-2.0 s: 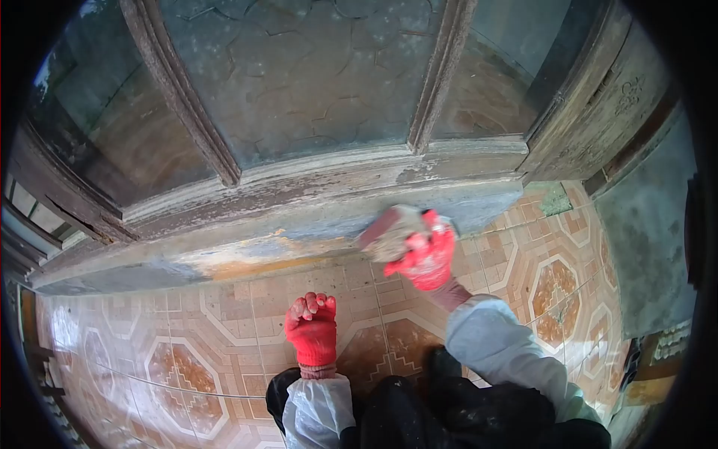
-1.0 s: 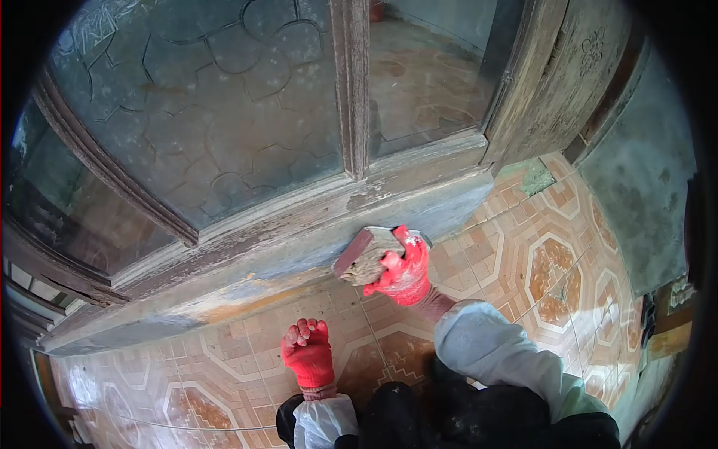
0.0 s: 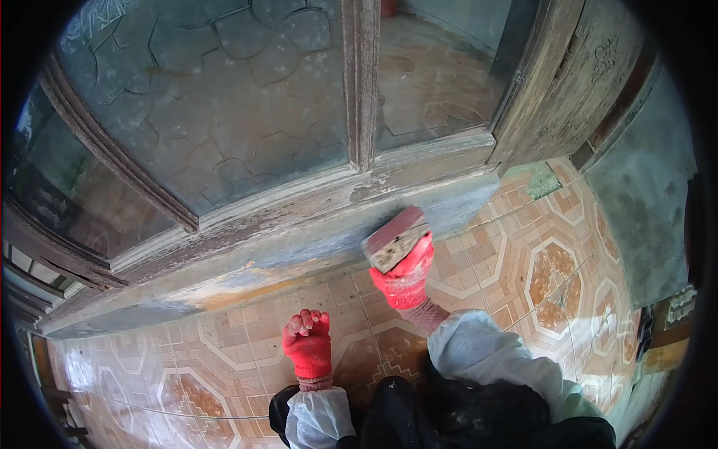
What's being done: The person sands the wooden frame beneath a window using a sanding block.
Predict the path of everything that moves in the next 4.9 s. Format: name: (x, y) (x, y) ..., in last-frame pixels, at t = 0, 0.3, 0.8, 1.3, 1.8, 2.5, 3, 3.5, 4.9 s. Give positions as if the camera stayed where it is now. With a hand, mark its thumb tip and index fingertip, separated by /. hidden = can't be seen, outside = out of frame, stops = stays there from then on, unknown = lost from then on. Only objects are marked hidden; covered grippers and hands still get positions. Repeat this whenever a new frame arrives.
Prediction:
wooden sanding block: (398, 240) (489, 217) (479, 210) (470, 208) (460, 210) (478, 215) (485, 210) (482, 214) (357, 259)
left hand: (291, 325)/(299, 336) (286, 328)/(294, 340) (286, 328)/(295, 340) (285, 330)/(294, 341) (282, 332)/(289, 344) (287, 329)/(294, 341) (287, 327)/(295, 339) (284, 329)/(295, 340) (246, 334)/(257, 341)
right hand: (390, 251)/(430, 222) (470, 212)/(509, 211) (460, 215)/(511, 205) (460, 210)/(506, 200) (437, 226)/(472, 207) (462, 209)/(504, 199) (473, 204)/(509, 199) (472, 213)/(508, 206) (353, 273)/(341, 272)

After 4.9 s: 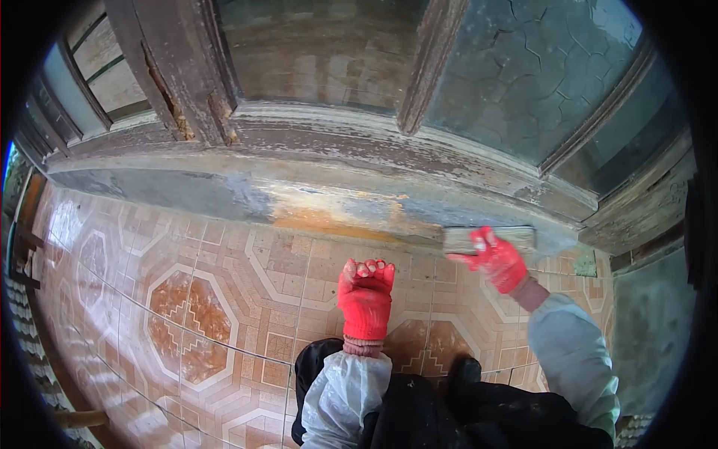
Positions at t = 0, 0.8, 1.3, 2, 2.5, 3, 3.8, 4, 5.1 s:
wooden sanding block: (489, 241) (288, 198) (359, 213) (457, 227) (504, 249) (551, 256) (495, 246) (547, 259) (471, 240)
left hand: (347, 264)/(360, 276) (282, 289)/(303, 289) (281, 289)/(303, 287) (368, 214)/(334, 203) (419, 238)/(384, 215) (497, 240)/(489, 214) (418, 270)/(406, 250) (405, 271)/(385, 252) (367, 268)/(379, 286)
right hand: (480, 251)/(469, 246) (269, 207)/(238, 217) (351, 218)/(318, 223) (450, 235)/(417, 237) (519, 239)/(497, 230) (527, 271)/(538, 251) (490, 242)/(464, 251) (523, 268)/(534, 251) (474, 230)/(446, 222)

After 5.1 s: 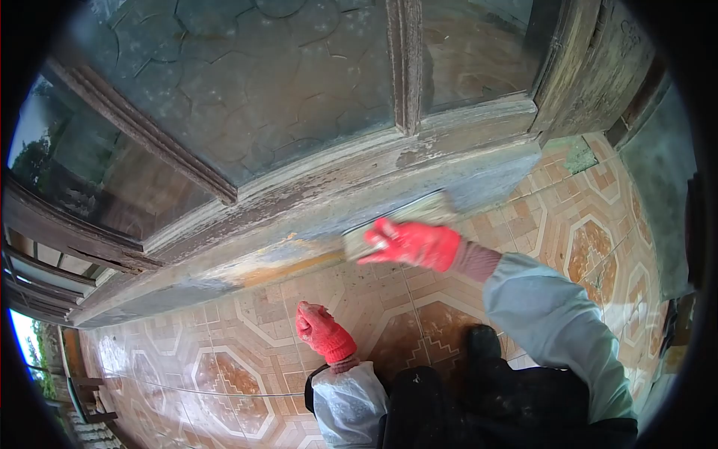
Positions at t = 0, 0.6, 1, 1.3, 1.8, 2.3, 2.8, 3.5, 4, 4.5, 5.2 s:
wooden sanding block: (399, 226) (357, 237) (401, 225) (374, 229) (319, 241) (353, 228) (471, 203) (444, 213) (501, 195) (403, 226) (307, 254)
left hand: (303, 305)/(322, 315) (302, 303)/(320, 313) (298, 303)/(317, 314) (295, 306)/(315, 315) (295, 306)/(314, 316) (292, 304)/(313, 314) (291, 307)/(310, 315) (308, 300)/(325, 310) (342, 286)/(351, 284) (405, 235)/(400, 227) (309, 247)/(271, 281)
right hand: (396, 215)/(366, 220) (358, 241)/(337, 246) (407, 219)/(398, 211) (368, 239)/(361, 231) (321, 253)/(283, 268) (337, 250)/(308, 244) (442, 228)/(418, 221) (426, 238)/(413, 223) (474, 226)/(456, 215) (441, 232)/(437, 208) (468, 218)/(462, 194)

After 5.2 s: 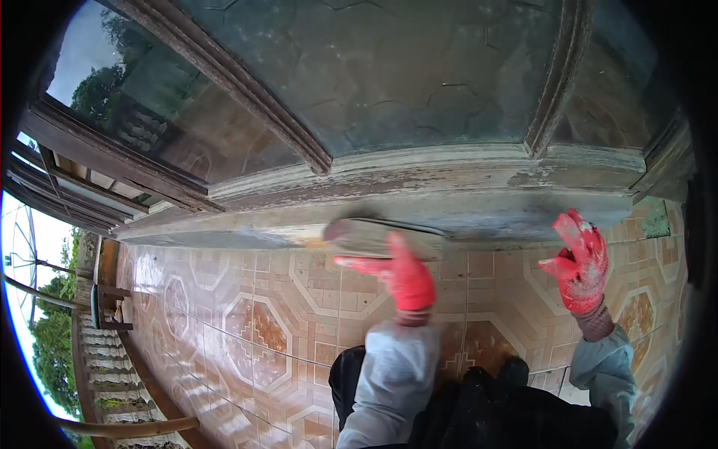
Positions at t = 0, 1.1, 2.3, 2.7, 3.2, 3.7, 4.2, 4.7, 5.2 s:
wooden sanding block: (385, 240) (310, 242) (333, 246) (334, 248) (398, 238) (538, 225) (597, 239) (622, 235) (600, 248)
left hand: (390, 236)/(337, 256) (298, 235)/(271, 255) (338, 232)/(292, 257) (341, 233)/(298, 257) (435, 234)/(370, 248) (464, 322)/(446, 279) (359, 353)/(357, 314) (202, 413)/(202, 385) (216, 423)/(213, 402)
right hand: (554, 259)/(558, 233) (560, 252)/(559, 216) (551, 234)/(559, 198) (554, 236)/(560, 200) (528, 285)/(536, 265) (541, 232)/(576, 223) (603, 229)/(619, 227) (595, 234)/(639, 232) (575, 271)/(572, 247)

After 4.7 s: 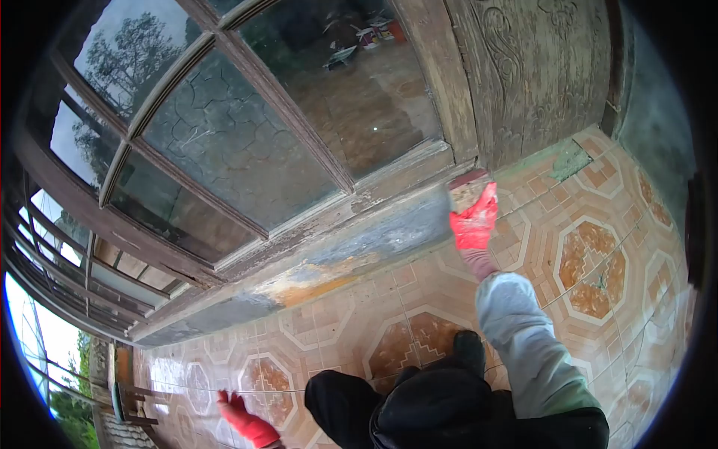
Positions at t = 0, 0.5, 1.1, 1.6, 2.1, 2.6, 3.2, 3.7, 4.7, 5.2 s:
wooden sanding block: (469, 195) (459, 214) (456, 202) (428, 220) (471, 203) (436, 222) (450, 213) (400, 241) (393, 243) (409, 224)
left hand: (218, 401)/(219, 390) (226, 402)/(226, 391) (283, 353)/(284, 343) (349, 305)/(332, 295) (389, 237)/(372, 219) (375, 275)/(355, 261) (342, 325)/(340, 317) (337, 332)/(340, 326) (336, 308)/(349, 305) (330, 318)/(343, 319)
right hand: (448, 209)/(481, 183) (456, 241)/(429, 226) (454, 228)/(420, 230) (425, 237)/(403, 234) (465, 225)/(453, 213) (423, 245)/(425, 222) (447, 237)/(426, 230) (393, 254)/(378, 252) (387, 258)/(382, 238) (419, 222)/(435, 202)

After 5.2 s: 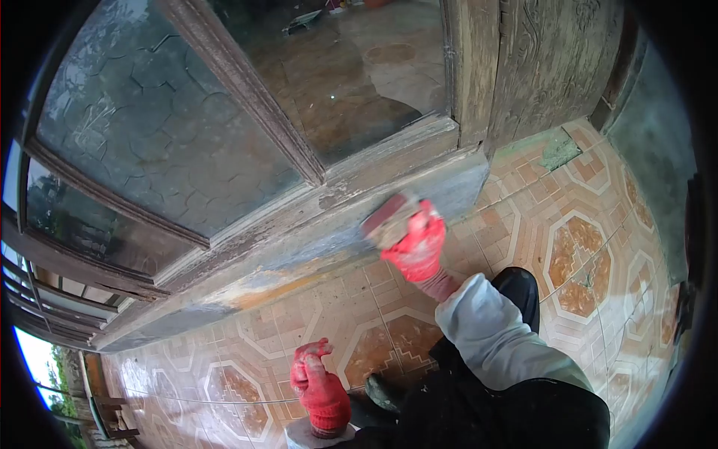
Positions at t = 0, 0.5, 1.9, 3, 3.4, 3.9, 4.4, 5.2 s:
wooden sanding block: (394, 221) (406, 222) (450, 211) (468, 190) (471, 189) (471, 203) (461, 207) (430, 205)
left hand: (304, 359)/(319, 356) (279, 392)/(296, 387) (276, 381)/(294, 375) (295, 369)/(313, 366) (293, 372)/(311, 367) (292, 372)/(310, 367) (286, 373)/(305, 369) (273, 383)/(285, 378)
right hand: (406, 218)/(431, 195) (422, 225)/(435, 191) (464, 199)/(489, 195) (471, 180)/(508, 171) (478, 182)/(514, 174) (481, 185)/(513, 184) (467, 187)/(498, 186) (439, 193)/(439, 172)

